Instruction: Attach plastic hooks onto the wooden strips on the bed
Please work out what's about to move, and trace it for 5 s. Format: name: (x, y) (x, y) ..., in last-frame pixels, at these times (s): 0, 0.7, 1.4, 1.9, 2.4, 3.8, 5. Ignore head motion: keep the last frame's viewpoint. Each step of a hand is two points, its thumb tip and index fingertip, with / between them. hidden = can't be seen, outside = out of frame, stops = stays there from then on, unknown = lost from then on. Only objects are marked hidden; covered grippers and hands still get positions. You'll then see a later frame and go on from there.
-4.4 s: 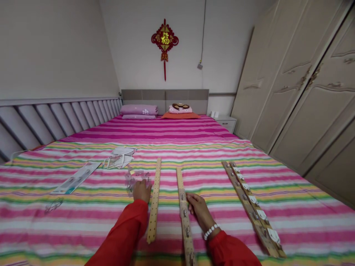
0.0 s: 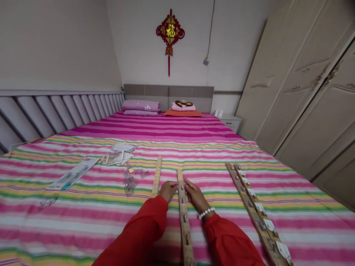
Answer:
clear plastic hook: hidden hidden (168, 179) (178, 180) (181, 185) (180, 172) (180, 176)
left hand: (179, 185)/(180, 183) (149, 172)/(150, 175) (165, 180)/(164, 178) (178, 185)/(177, 184) (176, 181)/(174, 176) (179, 172)/(178, 171) (182, 177)/(181, 174)

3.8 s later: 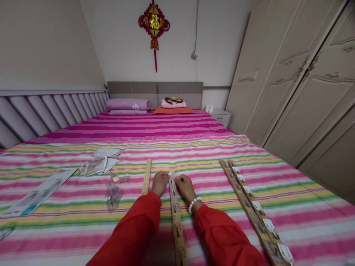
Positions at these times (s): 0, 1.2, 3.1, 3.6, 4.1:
wooden strip with a row of clear hooks: (176, 213) (176, 213) (180, 240) (198, 229) (216, 219)
left hand: (171, 176)/(169, 176) (174, 181)/(174, 178) (125, 223)/(127, 217) stops
right hand: (175, 179)/(177, 182) (173, 180)/(169, 175) outside unknown

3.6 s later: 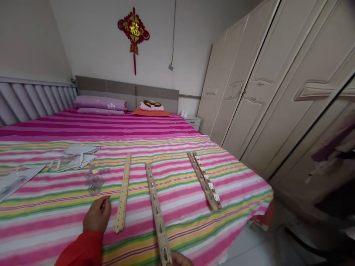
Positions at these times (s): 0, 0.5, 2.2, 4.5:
wooden strip with a row of clear hooks: (169, 197) (180, 189) (199, 183) (199, 183)

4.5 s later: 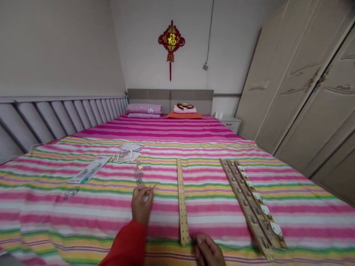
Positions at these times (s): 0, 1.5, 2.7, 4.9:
clear plastic hook: (151, 187) (181, 208) (180, 160) (180, 160)
left hand: (151, 190)/(152, 189) (178, 210)/(177, 213) (177, 162)/(177, 163) (179, 167)/(175, 161)

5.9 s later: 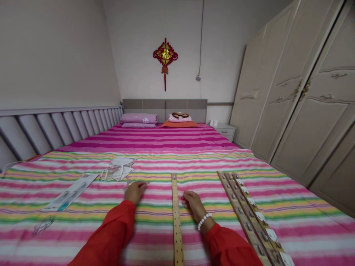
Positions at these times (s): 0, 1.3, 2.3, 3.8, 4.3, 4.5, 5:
clear plastic hook: (146, 183) (175, 191) (177, 194) (176, 186) stops
left hand: (149, 184)/(147, 185) (176, 190)/(174, 189) (176, 189)/(173, 186) (174, 185)/(172, 183) (176, 187)/(175, 184) stops
right hand: (182, 194)/(184, 195) (178, 189)/(178, 190) (177, 191)/(176, 189) unknown

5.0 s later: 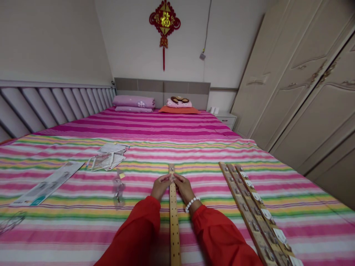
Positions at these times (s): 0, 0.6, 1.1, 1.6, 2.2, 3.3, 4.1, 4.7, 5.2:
right hand: (173, 178)/(172, 174) (173, 178)/(172, 174) (172, 179)/(172, 174) (171, 178)/(170, 174) (173, 181)/(173, 176) (176, 178)/(177, 180) (175, 179)/(176, 180) stops

